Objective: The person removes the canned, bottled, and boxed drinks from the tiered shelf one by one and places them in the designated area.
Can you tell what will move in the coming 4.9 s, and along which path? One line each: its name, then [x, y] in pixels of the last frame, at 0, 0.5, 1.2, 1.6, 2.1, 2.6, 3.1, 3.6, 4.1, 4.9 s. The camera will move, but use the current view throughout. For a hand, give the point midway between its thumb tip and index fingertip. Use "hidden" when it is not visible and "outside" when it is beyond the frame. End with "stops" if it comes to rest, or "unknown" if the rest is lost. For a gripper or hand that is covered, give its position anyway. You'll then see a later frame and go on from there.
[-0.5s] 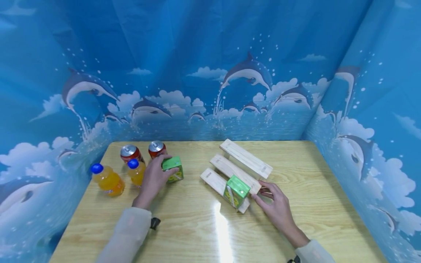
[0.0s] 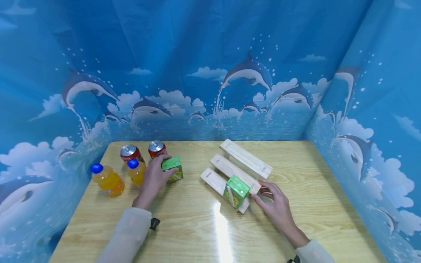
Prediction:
green juice carton: [236, 192] [236, 192] [236, 192] [236, 192] [236, 192] [236, 192] [236, 192] [237, 192] [237, 193] [228, 188]
left hand: [173, 161] [176, 159] [190, 155] [200, 157] [212, 166] [223, 175] [232, 184] [239, 187] [240, 188] [230, 182]

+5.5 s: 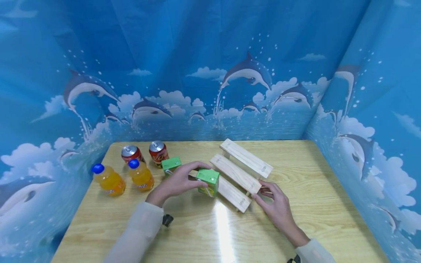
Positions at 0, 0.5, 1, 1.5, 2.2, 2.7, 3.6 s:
green juice carton: [208, 182] [192, 182] [179, 184] [168, 187] [161, 190] [160, 192] [159, 193]
left hand: [210, 177] [192, 175] [178, 177] [169, 178] [160, 182] [160, 184] [158, 185]

